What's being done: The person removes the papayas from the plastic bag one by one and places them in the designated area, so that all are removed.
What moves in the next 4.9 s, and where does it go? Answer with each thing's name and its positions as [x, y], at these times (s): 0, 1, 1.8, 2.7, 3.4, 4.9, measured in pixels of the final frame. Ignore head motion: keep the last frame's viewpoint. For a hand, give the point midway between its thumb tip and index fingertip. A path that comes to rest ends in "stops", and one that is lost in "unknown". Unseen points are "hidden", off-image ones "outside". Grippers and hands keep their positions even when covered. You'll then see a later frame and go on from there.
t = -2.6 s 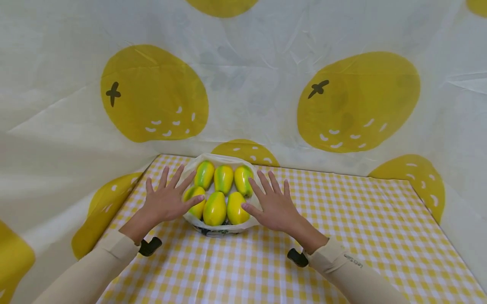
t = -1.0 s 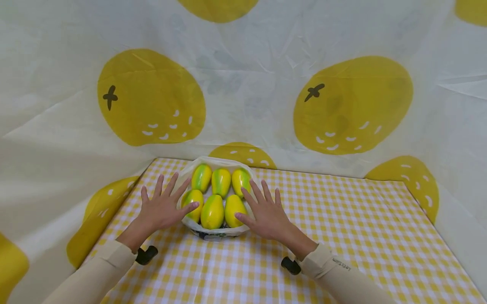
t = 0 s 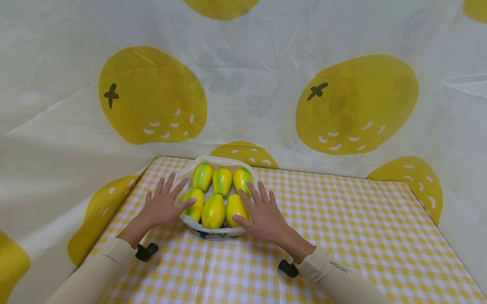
left hand: [194, 189] [189, 184] stops

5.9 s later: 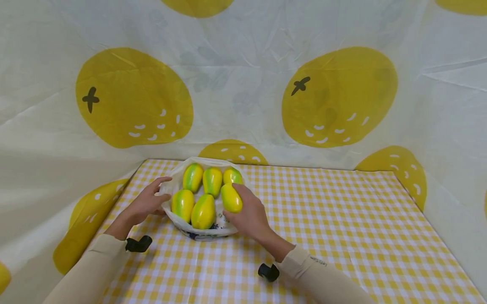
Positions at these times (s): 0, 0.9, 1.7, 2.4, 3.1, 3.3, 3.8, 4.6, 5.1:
yellow-green papaya: [232, 198] [252, 184] [272, 181] [282, 179] [291, 176] [294, 175] [299, 173] [307, 172] [313, 171]
right hand: [233, 197] [252, 183] [274, 179] [284, 178] [294, 175] [296, 175] [302, 173] [310, 171] [316, 170]

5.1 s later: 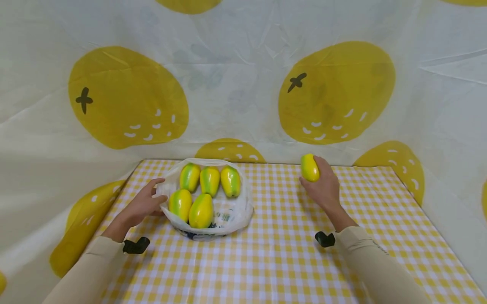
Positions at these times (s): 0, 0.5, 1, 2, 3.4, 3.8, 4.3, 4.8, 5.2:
yellow-green papaya: [310, 168] [316, 167] [320, 166] [334, 167] [344, 172] [347, 175] [348, 177] [351, 179] [352, 179]
right hand: [313, 167] [319, 166] [325, 165] [337, 166] [349, 172] [350, 174] [353, 176] [355, 178] [356, 178]

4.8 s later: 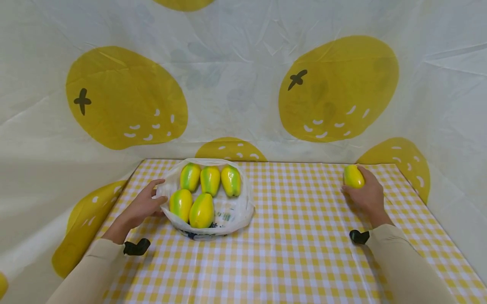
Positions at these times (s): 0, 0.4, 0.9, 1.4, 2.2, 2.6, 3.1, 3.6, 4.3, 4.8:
right hand: [358, 176] [359, 177] [358, 177] [358, 175] [344, 167] [335, 169] [324, 173] [309, 176] [294, 183] [285, 186]

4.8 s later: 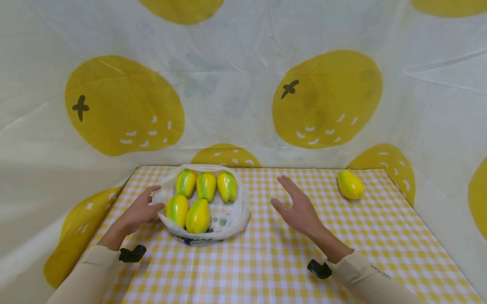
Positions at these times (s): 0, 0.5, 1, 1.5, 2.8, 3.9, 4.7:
right hand: [280, 189] [269, 193] [259, 196] [248, 198] [223, 204] [200, 210] [196, 212]

